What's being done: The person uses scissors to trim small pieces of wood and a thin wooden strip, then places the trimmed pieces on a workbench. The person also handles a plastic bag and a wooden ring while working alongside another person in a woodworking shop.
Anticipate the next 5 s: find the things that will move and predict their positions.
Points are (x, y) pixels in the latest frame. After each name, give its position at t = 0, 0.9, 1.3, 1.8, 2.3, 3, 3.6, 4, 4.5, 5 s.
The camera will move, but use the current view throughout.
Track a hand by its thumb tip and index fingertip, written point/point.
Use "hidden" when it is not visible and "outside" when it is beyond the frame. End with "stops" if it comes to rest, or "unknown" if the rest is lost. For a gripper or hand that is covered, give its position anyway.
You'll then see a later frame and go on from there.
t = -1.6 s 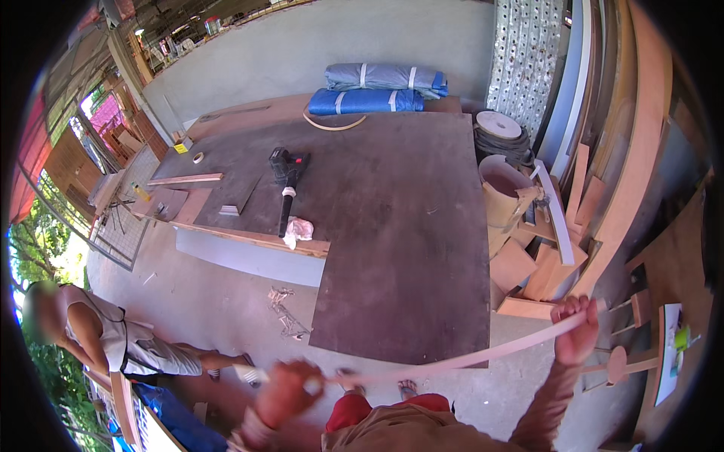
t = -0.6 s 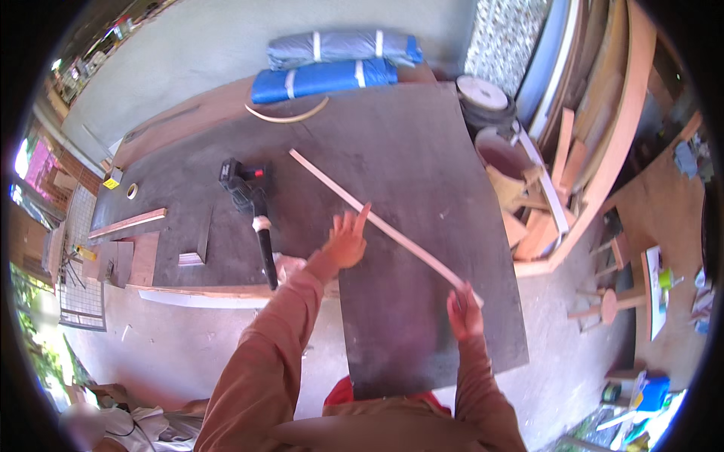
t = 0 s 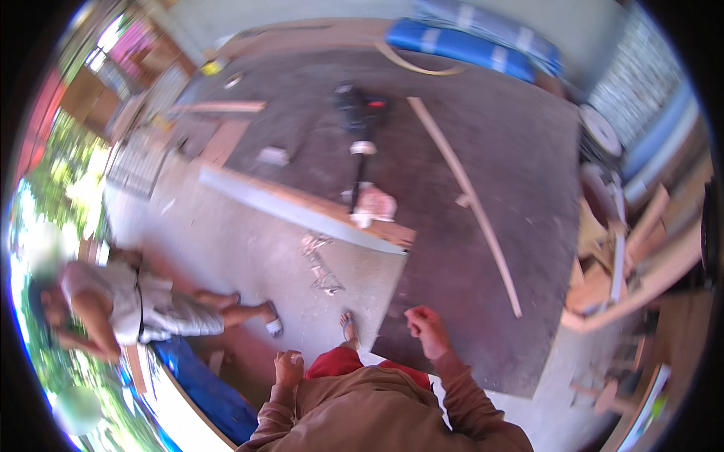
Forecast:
left hand: (299, 358)/(297, 352) (248, 295)/(253, 310) (176, 254)/(187, 266) (126, 231)/(129, 235) (63, 199)/(63, 191) (73, 189)/(78, 183) (93, 224)/(93, 225) (89, 200)/(89, 201) (99, 166)/(100, 167) (118, 126)/(118, 126)
right hand: (410, 311)/(407, 315) (230, 224)/(241, 227) (148, 191)/(153, 189) (131, 194)/(135, 193) (114, 194)/(117, 193) (110, 182)/(112, 181) (107, 179)/(108, 179) (112, 168)/(113, 168) (114, 162)/(115, 165) (123, 126)/(125, 128)

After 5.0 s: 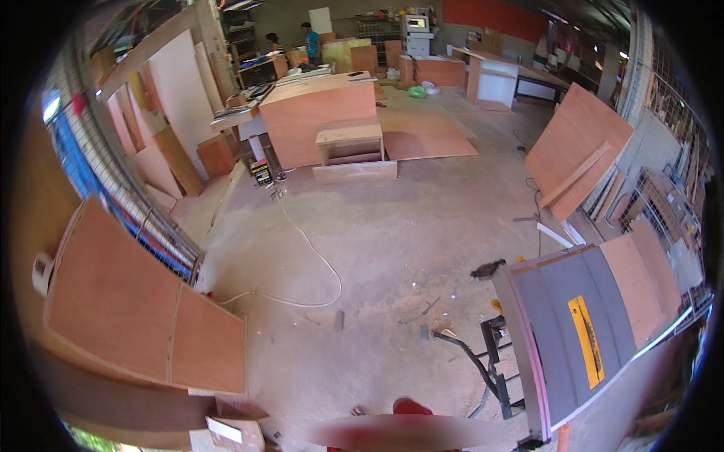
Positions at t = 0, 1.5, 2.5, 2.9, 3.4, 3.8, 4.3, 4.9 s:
left hand: (282, 415)/(283, 415) (403, 113)/(402, 114) (442, 86)/(442, 87) (476, 88)/(476, 91) (499, 91)/(499, 93) (516, 92)/(514, 95) (528, 71)/(527, 72) (509, 62)/(507, 61)
right hand: (440, 397)/(443, 398) (463, 159)/(462, 163) (490, 103)/(490, 106) (510, 104)/(513, 107) (538, 79)/(537, 80) (550, 105)/(550, 106) (555, 102)/(555, 103) (525, 82)/(526, 84)

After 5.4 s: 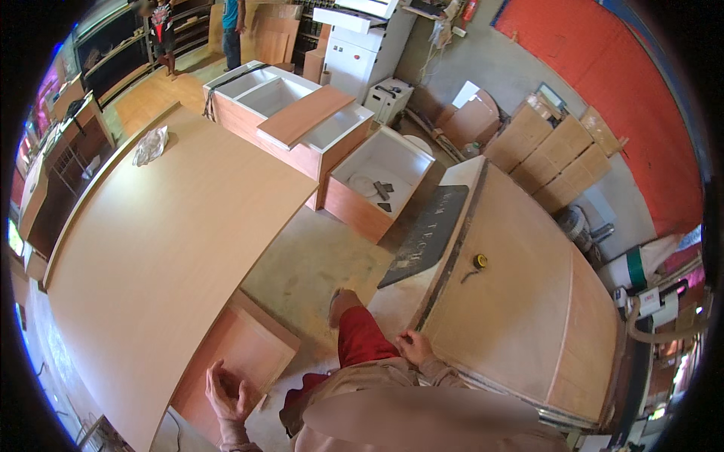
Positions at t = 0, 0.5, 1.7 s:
left hand: (243, 383)/(223, 363) (359, 240)/(353, 237) (396, 45)/(397, 47)
right hand: (394, 340)/(397, 338) (449, 221)/(449, 224) (464, 95)/(465, 97)

